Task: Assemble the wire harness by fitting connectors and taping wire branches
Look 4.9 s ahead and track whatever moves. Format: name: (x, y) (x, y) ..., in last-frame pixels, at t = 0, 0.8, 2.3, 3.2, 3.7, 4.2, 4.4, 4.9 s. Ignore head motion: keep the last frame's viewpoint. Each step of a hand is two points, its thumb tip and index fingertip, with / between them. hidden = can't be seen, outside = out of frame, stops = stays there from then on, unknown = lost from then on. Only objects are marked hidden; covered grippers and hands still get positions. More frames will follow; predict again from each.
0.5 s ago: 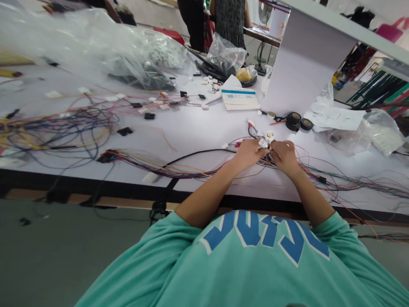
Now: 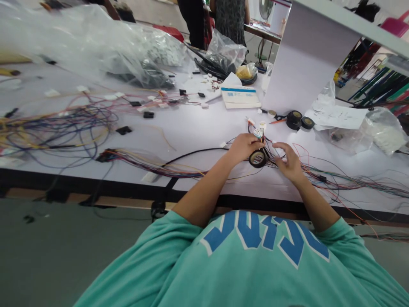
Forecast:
black tape roll: (258, 158) (259, 160) (272, 157) (259, 162) (271, 160) (263, 142) (263, 163) (264, 161)
left hand: (262, 145)/(259, 150) (264, 146)/(264, 149) (265, 149)/(263, 153) (265, 152)/(264, 153) (264, 151)/(266, 154) (269, 153)/(268, 155) (271, 152)/(268, 154) (266, 150)/(266, 152)
right hand: (271, 158)/(266, 149) (265, 147)/(261, 151) (268, 161)/(266, 153) (264, 158)/(261, 156) (266, 172)/(264, 163) (269, 150)/(263, 152) (268, 152)/(262, 148) (267, 156)/(269, 138)

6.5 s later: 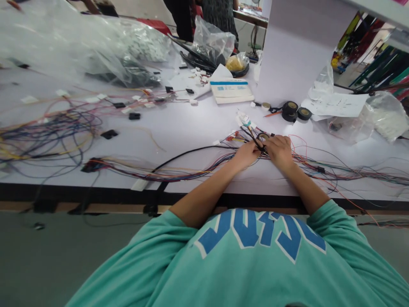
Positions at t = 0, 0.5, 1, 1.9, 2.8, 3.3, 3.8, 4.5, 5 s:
black tape roll: (263, 139) (262, 141) (262, 143) (259, 141) (266, 159) (262, 155) hidden hidden hidden
left hand: (258, 153)/(263, 149) (258, 154)/(260, 142) (256, 154)/(259, 148) (257, 150)/(254, 133) (263, 153)/(263, 154) (263, 148)/(262, 153) unknown
right hand: (266, 145)/(261, 145) (260, 149)/(258, 148) (268, 143)/(271, 147) (266, 152)/(268, 154) (261, 146)/(263, 148) (260, 168)/(256, 163) (269, 148)/(262, 147) (268, 149)/(270, 155) (286, 140)/(282, 140)

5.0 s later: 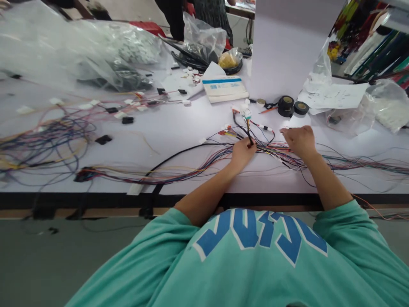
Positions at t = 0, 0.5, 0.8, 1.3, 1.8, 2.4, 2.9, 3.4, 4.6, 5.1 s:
multicolored wire harness with white connectors: (257, 148) (260, 148) (258, 148) (258, 150) (254, 150) (249, 150) (253, 149) (254, 152) (256, 155) (248, 167)
left hand: (253, 147)/(255, 147) (255, 147)/(252, 148) (252, 147)/(253, 145) (251, 151)/(251, 151) (230, 155)/(238, 154) (212, 139)/(211, 140) (202, 144)/(202, 143) (208, 173)/(214, 173) (211, 169)/(226, 168) (216, 191)/(230, 186)
right hand: (282, 135)/(278, 136) (270, 141)/(265, 141) (265, 146)/(264, 149) (266, 153)/(266, 156) (257, 155)/(256, 158) (253, 154)/(247, 154) (259, 147)/(254, 150) (263, 128)/(265, 135) (317, 108)/(316, 103) (173, 61)/(165, 62)

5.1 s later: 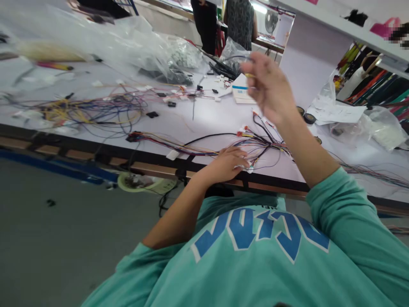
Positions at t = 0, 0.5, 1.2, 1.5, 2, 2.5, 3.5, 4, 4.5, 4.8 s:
multicolored wire harness with white connectors: (272, 145) (273, 146) (268, 144) (270, 143) (267, 143) (271, 144) (271, 143) (267, 139) (259, 137) (260, 138)
left hand: (238, 167)/(247, 168) (243, 175)/(250, 164) (237, 157)/(239, 155) (230, 150)/(229, 152) (245, 176)/(255, 172) (235, 172)/(235, 170) (235, 133)/(232, 131) (232, 133)/(237, 133) (236, 127)/(236, 132) (236, 125)/(236, 133)
right hand: (250, 64)/(248, 63) (232, 157)/(227, 161) (258, 154)/(254, 155) (266, 135)/(266, 137) (259, 135)/(256, 132) (276, 164)/(270, 165) (272, 166)/(271, 168) (226, 172)/(219, 172) (240, 126)/(241, 131) (243, 131)/(245, 137)

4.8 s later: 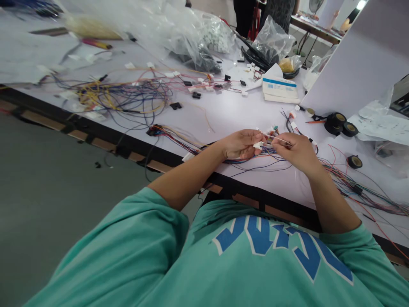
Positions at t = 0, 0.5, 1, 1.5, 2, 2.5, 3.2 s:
right hand: (273, 145)/(274, 152) (269, 146)/(269, 151) (266, 147)/(267, 153) (268, 139)/(267, 146) (274, 144)/(270, 148) (276, 146)/(274, 151) (273, 148)/(272, 151)

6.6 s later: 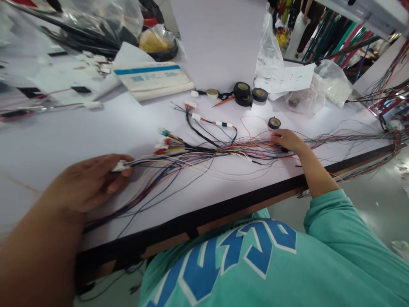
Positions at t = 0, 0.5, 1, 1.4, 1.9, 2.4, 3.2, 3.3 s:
multicolored wire harness with white connectors: (224, 149) (224, 149) (223, 150) (216, 152) (198, 156) (206, 155) stops
right hand: (270, 138)/(272, 143) (274, 146)/(273, 147) (278, 126)/(282, 124) (261, 155)/(266, 156) (183, 159)/(190, 160) (145, 203)/(142, 185) (151, 161)/(158, 167) (154, 162)/(159, 167)

